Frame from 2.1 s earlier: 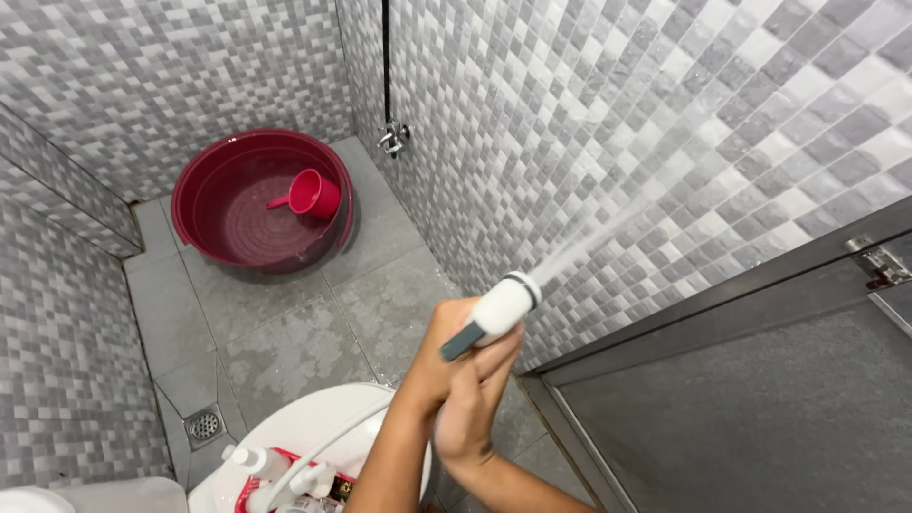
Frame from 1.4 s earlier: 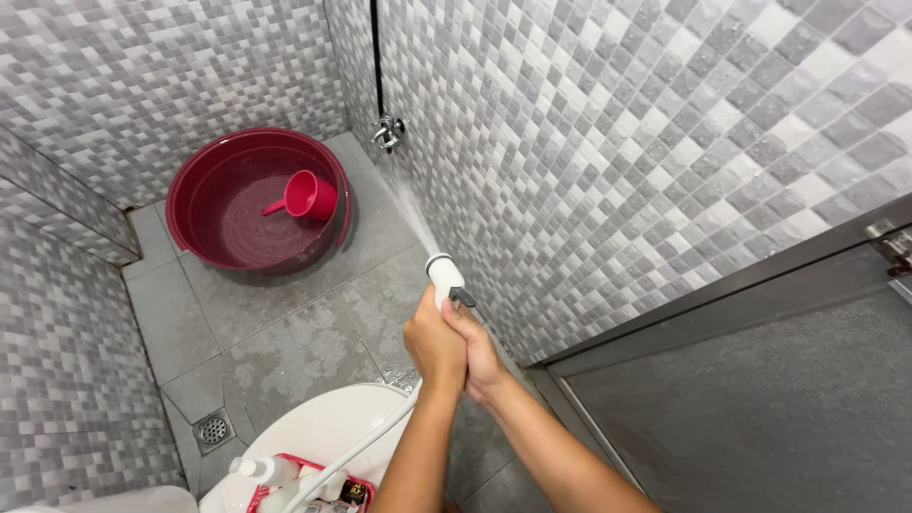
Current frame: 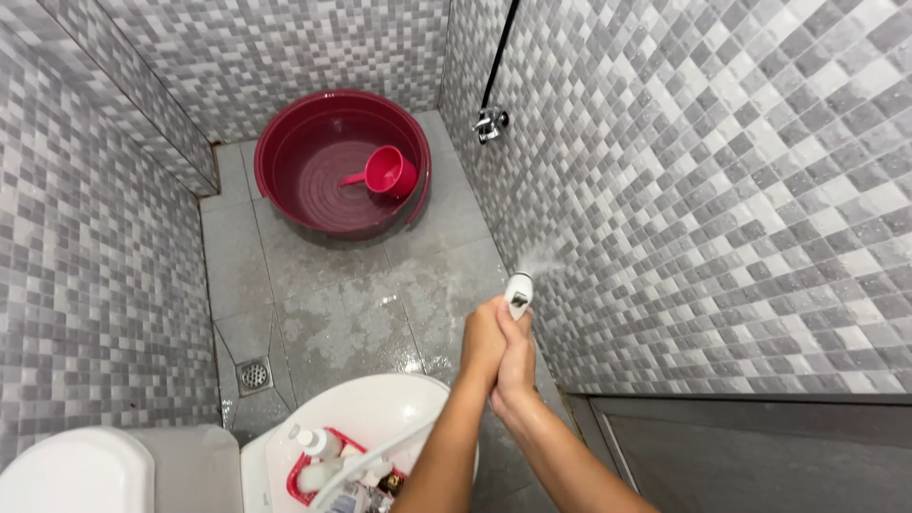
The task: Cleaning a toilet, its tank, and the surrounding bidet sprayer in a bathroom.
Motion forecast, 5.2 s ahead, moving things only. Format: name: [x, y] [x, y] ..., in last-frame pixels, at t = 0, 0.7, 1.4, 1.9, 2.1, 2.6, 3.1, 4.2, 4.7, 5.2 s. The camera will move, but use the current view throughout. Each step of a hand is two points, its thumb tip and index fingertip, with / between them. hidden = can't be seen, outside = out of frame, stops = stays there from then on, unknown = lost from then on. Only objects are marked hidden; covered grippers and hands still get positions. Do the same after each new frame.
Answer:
white bidet sprayer: [519, 295] [457, 231] [553, 199] [498, 162] [451, 156] [306, 165] [266, 199] [168, 276] [104, 418] [269, 480]
left hand: [529, 318]/[516, 317] [473, 244]/[467, 246] [543, 216]/[535, 214] [526, 172]/[508, 184] [475, 166]/[460, 180] [319, 185]/[312, 187] [278, 216]/[275, 223] [210, 278]/[200, 287] [162, 403]/[137, 421] [290, 467]/[248, 506]
right hand: [509, 307]/[499, 308] [454, 262]/[455, 235] [517, 223]/[512, 208] [486, 198]/[498, 169] [434, 203]/[442, 162] [289, 236]/[291, 202] [260, 251]/[258, 231] [154, 293]/[147, 303] [131, 389]/[100, 394] [252, 451]/[238, 455]

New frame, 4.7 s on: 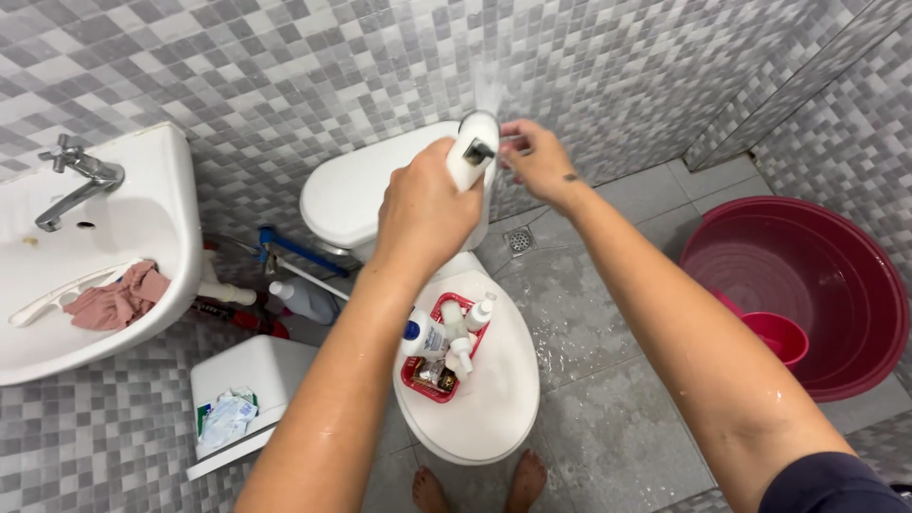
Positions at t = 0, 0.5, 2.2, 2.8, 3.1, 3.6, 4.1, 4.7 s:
white bidet sprayer: [473, 150] [432, 261] [342, 342] [405, 345] [402, 337] [356, 238] [335, 155] [279, 135]
red basket of toiletries: [443, 349] [443, 349] [443, 349] [416, 327] [414, 323] [360, 243] [350, 175] [372, 161]
left hand: [483, 183]/[472, 169] [440, 276]/[417, 249] [364, 364]/[357, 352] [406, 354]/[404, 346] [400, 347]/[401, 336] [353, 255]/[352, 242] [325, 170]/[332, 155] [292, 126]/[286, 142]
right hand: [503, 150]/[500, 131] [461, 238]/[459, 228] [467, 330]/[476, 323] [465, 355]/[478, 345] [459, 352]/[473, 345] [435, 270]/[455, 256] [408, 200]/[424, 192] [391, 182]/[414, 190]

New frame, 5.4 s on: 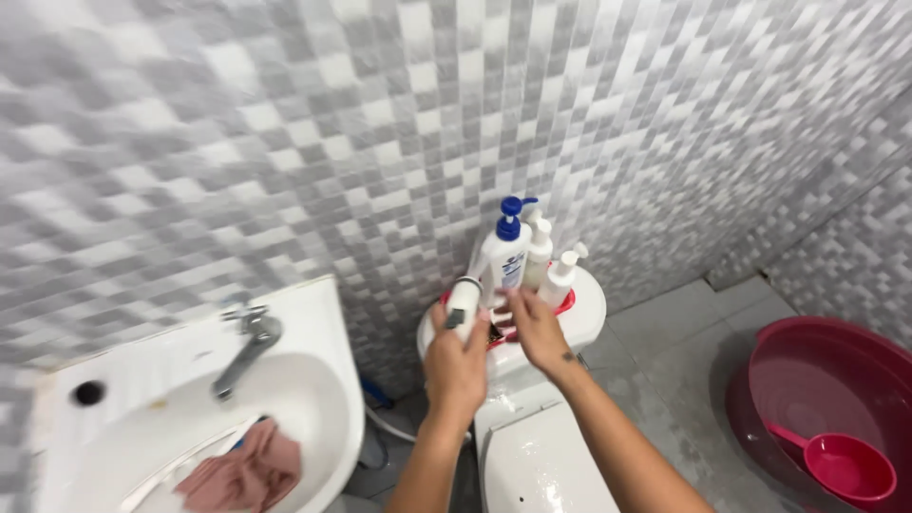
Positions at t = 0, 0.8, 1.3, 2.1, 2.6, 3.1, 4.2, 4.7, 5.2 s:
white bidet sprayer: [463, 304] [473, 296] [451, 292] [343, 336] [352, 325] [331, 333] [383, 370] hidden hidden
left hand: [480, 314]/[457, 312] [493, 315]/[473, 305] [473, 302]/[454, 294] [352, 311]/[310, 296] [348, 312]/[327, 298] [353, 316]/[319, 306] [353, 347]/[338, 328] [403, 381]/[402, 379] [400, 408]/[401, 405]
right hand: [508, 298]/[498, 297] [467, 314]/[475, 261] [476, 301]/[476, 259] [395, 363]/[382, 344] [357, 369]/[351, 356] [371, 326]/[367, 331] [450, 386]/[445, 360] [487, 444]/[480, 436] [495, 479]/[490, 470]

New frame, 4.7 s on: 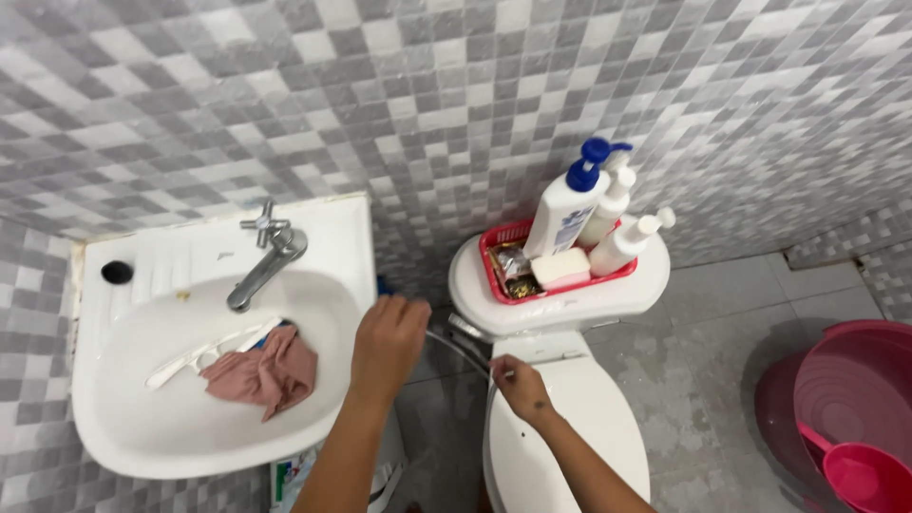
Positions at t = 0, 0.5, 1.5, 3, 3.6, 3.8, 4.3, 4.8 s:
white bidet sprayer: hidden hidden [461, 353] [460, 371] outside outside outside outside
left hand: [422, 310]/[420, 308] [415, 333]/[416, 330] [486, 426]/[483, 421] [441, 361]/[469, 378] outside outside outside outside
right hand: [497, 377]/[491, 368] [497, 410]/[494, 401] [490, 423]/[494, 418] [450, 493]/[437, 512] outside outside outside outside

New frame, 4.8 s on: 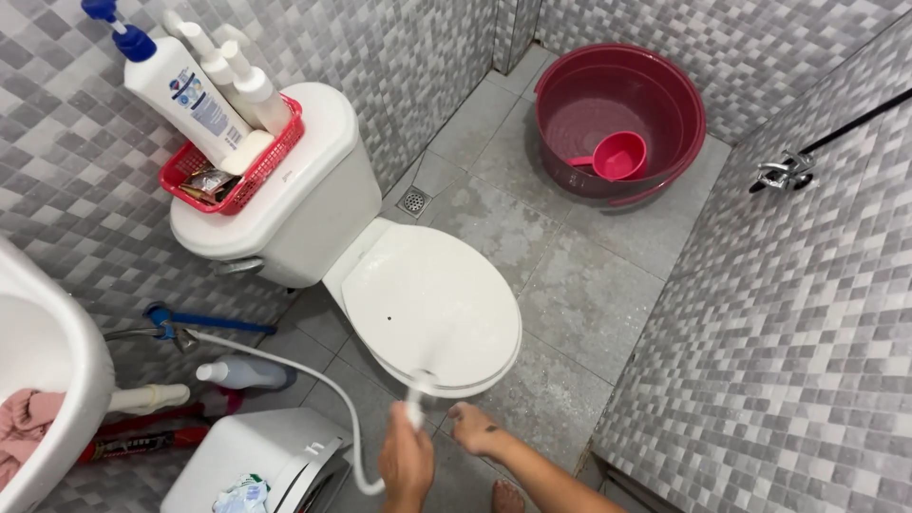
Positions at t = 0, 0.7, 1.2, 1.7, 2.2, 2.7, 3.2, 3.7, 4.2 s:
white bidet sprayer: [418, 398] [523, 414] [477, 420] [444, 425] [420, 428] [452, 384] [407, 329] [409, 355] [391, 370]
white toilet lid: [432, 308] [432, 308] [432, 308] [432, 308] [385, 267] [374, 252] [369, 252] [364, 255] [375, 261]
left hand: [421, 431]/[413, 410] [525, 432]/[510, 416] unknown
right hand: [451, 420]/[450, 420] [489, 298]/[482, 305] [484, 387]/[506, 376] [501, 380]/[514, 382] [380, 280]/[408, 280] [357, 260]/[386, 257] [341, 249]/[369, 255] [337, 258]/[365, 264] [355, 269]/[378, 275]

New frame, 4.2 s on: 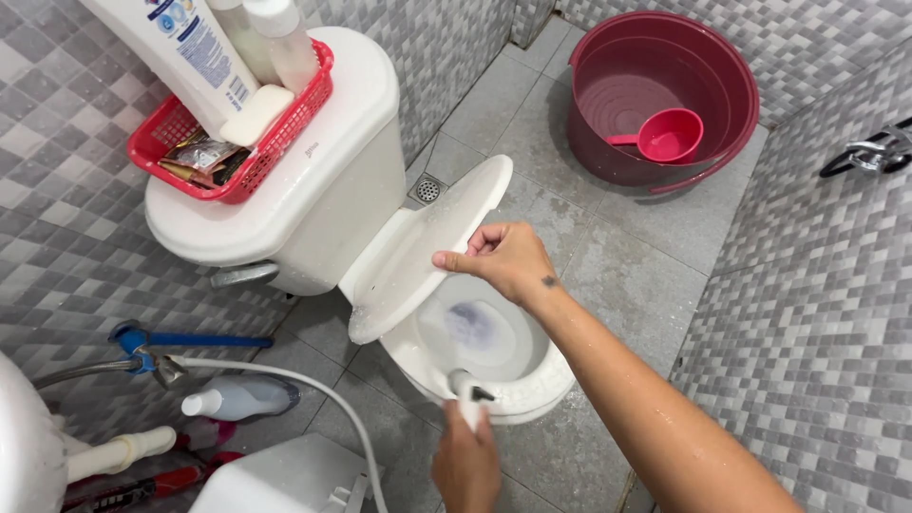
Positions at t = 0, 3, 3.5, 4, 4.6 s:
white bidet sprayer: [469, 398] hidden outside outside outside
white toilet lid: [430, 249] [496, 212] stops
right hand: [438, 262]/[471, 270] [848, 221]/[826, 218] outside outside outside

